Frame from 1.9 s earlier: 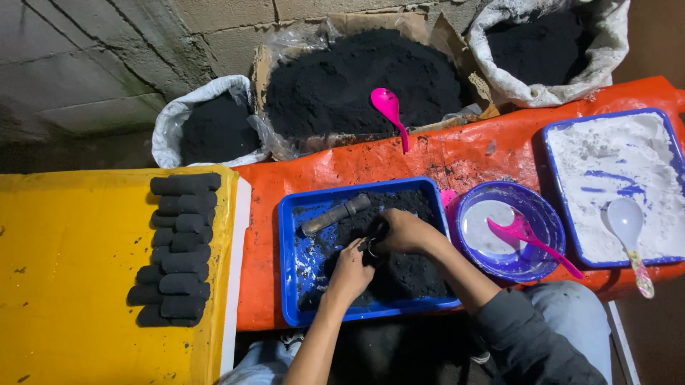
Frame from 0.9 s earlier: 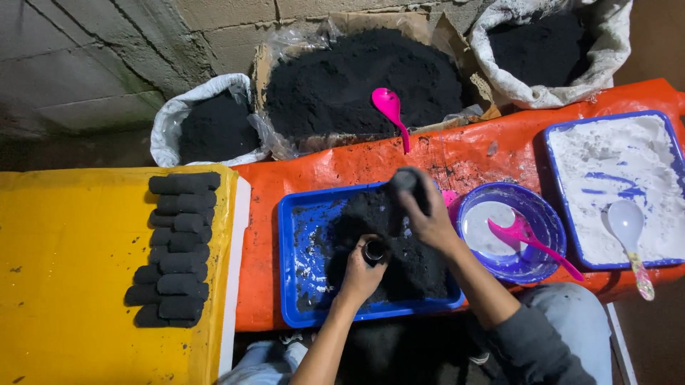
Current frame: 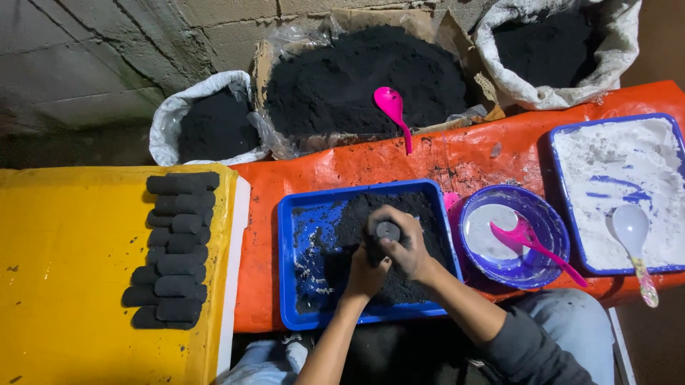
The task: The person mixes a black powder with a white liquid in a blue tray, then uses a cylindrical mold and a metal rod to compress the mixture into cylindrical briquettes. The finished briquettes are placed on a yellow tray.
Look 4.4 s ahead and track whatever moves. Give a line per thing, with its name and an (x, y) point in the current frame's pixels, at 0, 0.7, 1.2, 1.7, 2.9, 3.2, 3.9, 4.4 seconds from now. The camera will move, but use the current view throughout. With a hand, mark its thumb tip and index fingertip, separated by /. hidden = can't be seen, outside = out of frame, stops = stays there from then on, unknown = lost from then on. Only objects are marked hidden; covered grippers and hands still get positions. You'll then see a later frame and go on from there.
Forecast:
shiny metal cylindrical mold: (374, 255) hidden hidden hidden (358, 268) (359, 268) (360, 265) (357, 263)
dark metal plunger rod: (383, 237) (378, 234) (380, 237) (375, 237) (378, 253) (380, 246) (374, 244) (368, 241)
left hand: (392, 255)/(387, 240) (407, 253)/(399, 236) (374, 264)/(376, 245) (375, 287)/(372, 260) (375, 265)/(370, 252) (378, 263)/(378, 246) (377, 263)/(375, 247) (370, 271)/(370, 253)
right hand: (377, 244)/(365, 231) (360, 228)/(380, 249) (368, 224)/(382, 248) (368, 223)/(385, 243) (371, 270)/(373, 248) (373, 267)/(374, 232) (375, 265)/(380, 252) (366, 248)/(379, 258)

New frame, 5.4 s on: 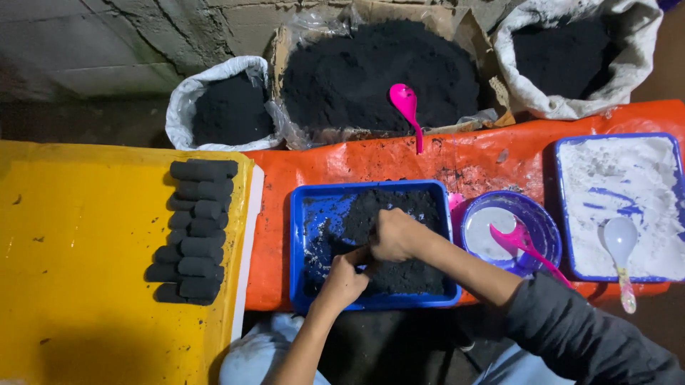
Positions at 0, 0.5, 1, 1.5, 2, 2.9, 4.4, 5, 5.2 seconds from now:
shiny metal cylindrical mold: hidden hidden (373, 258) (371, 257) hidden hidden (375, 239) stops
dark metal plunger rod: (379, 240) (379, 239) (394, 246) (386, 249) hidden hidden (409, 277) stops
left hand: (381, 265)/(381, 257) (376, 263)/(374, 249) (386, 261)/(384, 240) (386, 261)/(381, 243) (366, 265)/(370, 259) (367, 270)/(377, 262) (346, 229)/(361, 223) (379, 225)/(377, 227) (379, 226)/(377, 227)
right hand: (376, 245)/(384, 249) (358, 245)/(371, 246) (388, 266)/(388, 237) (369, 267)/(383, 250) (371, 243)/(382, 249) (381, 236)/(395, 247) (404, 292)/(401, 265) stops

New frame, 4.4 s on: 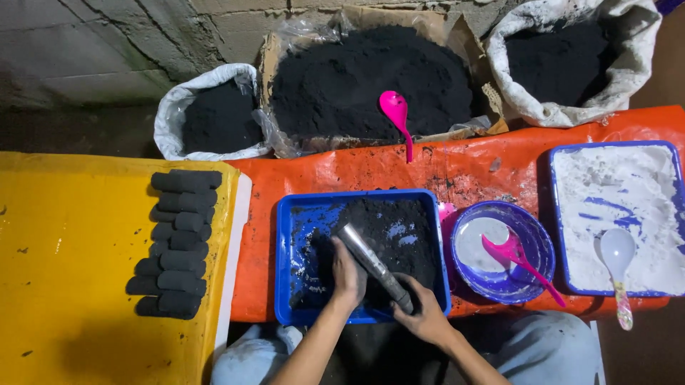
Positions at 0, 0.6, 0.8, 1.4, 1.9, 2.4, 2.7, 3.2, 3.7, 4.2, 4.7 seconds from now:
shiny metal cylindrical mold: (362, 251) (366, 254) (367, 254) (364, 255) (365, 256) (366, 256) (365, 256) (368, 258) (377, 268) stops
short black cylindrical briquette: hidden hidden hidden hidden hidden hidden (338, 230) (341, 231) (346, 234) (340, 211) (340, 211)
left hand: (331, 241)/(349, 234) (366, 236)/(365, 237) (366, 237)/(366, 238) (363, 238)/(365, 242) (365, 240)/(367, 241) (365, 242)/(365, 243) (366, 242)/(367, 245) (368, 245)/(368, 246) (377, 251)/(378, 257) (377, 254)/(379, 253) (373, 246)/(378, 246)
right hand: (390, 306)/(388, 278) (391, 301)/(395, 273) (392, 301)/(392, 275) (388, 300)/(388, 271) (388, 300)/(389, 270) (387, 299)/(387, 273) (387, 300)/(388, 275) (387, 300)/(390, 278) (391, 298)/(397, 288) (391, 293)/(399, 287) (391, 296)/(395, 282)

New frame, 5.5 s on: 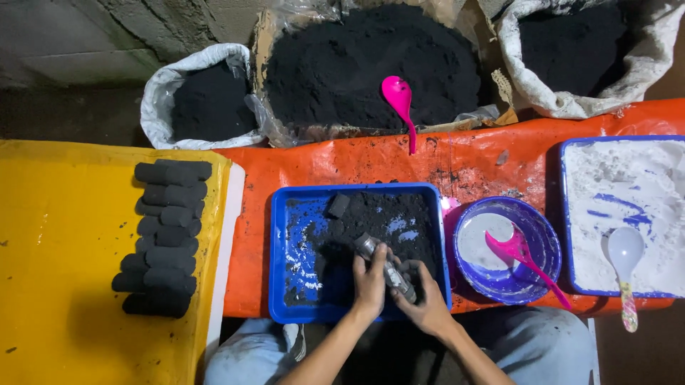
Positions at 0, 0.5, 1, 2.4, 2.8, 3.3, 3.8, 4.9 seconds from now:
shiny metal cylindrical mold: (381, 263) (372, 255) (375, 258) (380, 264) (380, 262) (370, 253) (365, 266) (357, 268)
dark metal plunger rod: (404, 289) (401, 286) (403, 286) (407, 262) (410, 257) (423, 275) (422, 266) (409, 226)
left hand: (383, 248)/(380, 244) (355, 233)/(360, 229) (357, 233)/(363, 231) (389, 277)/(391, 255) (385, 274)/(391, 252) (370, 263)/(379, 247) (372, 276)/(373, 277) (363, 269)/(372, 266)
right hand: (392, 292)/(400, 268) (388, 293)/(391, 268) (392, 287)/(389, 273) (401, 281)/(409, 244) (407, 269)/(421, 234) (440, 303)/(460, 265) (458, 281)/(460, 238) (425, 237)/(434, 222)

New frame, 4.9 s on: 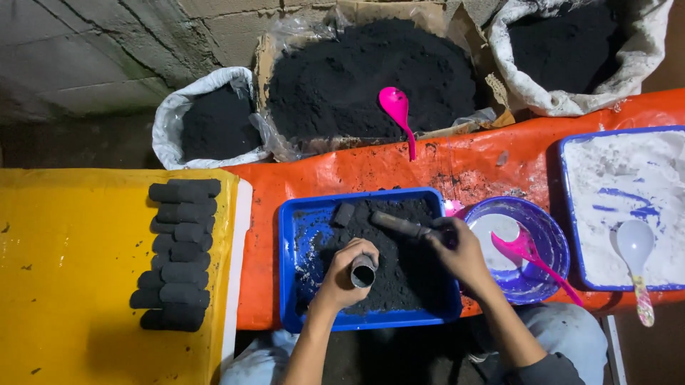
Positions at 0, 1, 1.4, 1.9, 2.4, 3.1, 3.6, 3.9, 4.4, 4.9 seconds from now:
shiny metal cylindrical mold: (362, 272) (350, 239) (349, 239) (352, 241) (341, 236) (362, 241) (369, 249) (386, 257) (401, 249) (410, 240)
left hand: (368, 272)/(375, 268) (350, 236)/(368, 221) (351, 237)/(359, 219) (363, 240)/(357, 232) (347, 223)/(350, 216) (368, 234)/(361, 225) (388, 253)/(380, 238) (394, 267)/(384, 245) (355, 221)/(335, 205) (366, 205)/(342, 201)
right hand: (428, 239)/(435, 223) (378, 269)/(386, 247) (380, 263)/(385, 246) (378, 249)/(383, 241) (377, 267)/(375, 238) (369, 271)/(362, 248) (391, 260)/(389, 248) (399, 285)/(383, 243) (397, 244)/(405, 234) (409, 238)/(416, 227)

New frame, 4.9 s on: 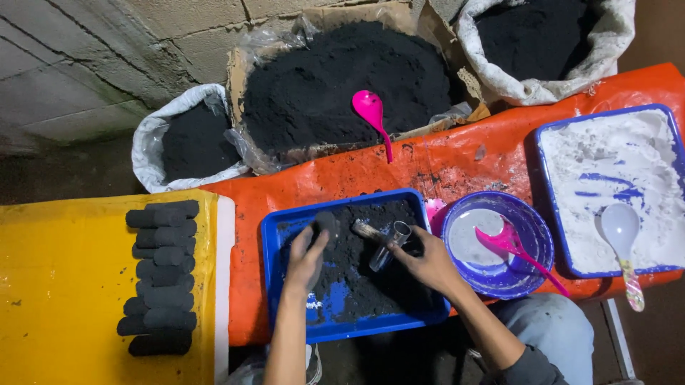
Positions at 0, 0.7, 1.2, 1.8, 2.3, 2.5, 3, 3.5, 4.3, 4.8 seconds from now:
shiny metal cylindrical mold: (391, 246) (401, 254) (403, 252) (402, 242) (427, 170) (425, 170) (429, 190) stops
dark metal plunger rod: (380, 236) (380, 236) (380, 236) (380, 236) (380, 236) (380, 236) (378, 241) (298, 237) (315, 225) (315, 225)
short black cylindrical briquette: (325, 226) (328, 258) (342, 260) (356, 261) (352, 264) (354, 269) hidden hidden hidden hidden
left hand: (342, 216)/(321, 212) (316, 253)/(328, 242) (336, 237)/(351, 265) (365, 259)/(368, 258) (364, 261)/(356, 260) (363, 270)/(356, 251) (354, 257)/(336, 237) (366, 270)/(354, 246) (348, 254)/(356, 234) (360, 259)/(366, 240)
right hand: (388, 245)/(396, 233) (393, 244)/(398, 236) (395, 243)/(400, 232) (397, 236)/(406, 221) (423, 181)/(430, 158) (421, 180)/(423, 162) (393, 261)/(393, 231) (311, 238)/(300, 224) (354, 294)/(348, 255) (371, 252)/(375, 245)

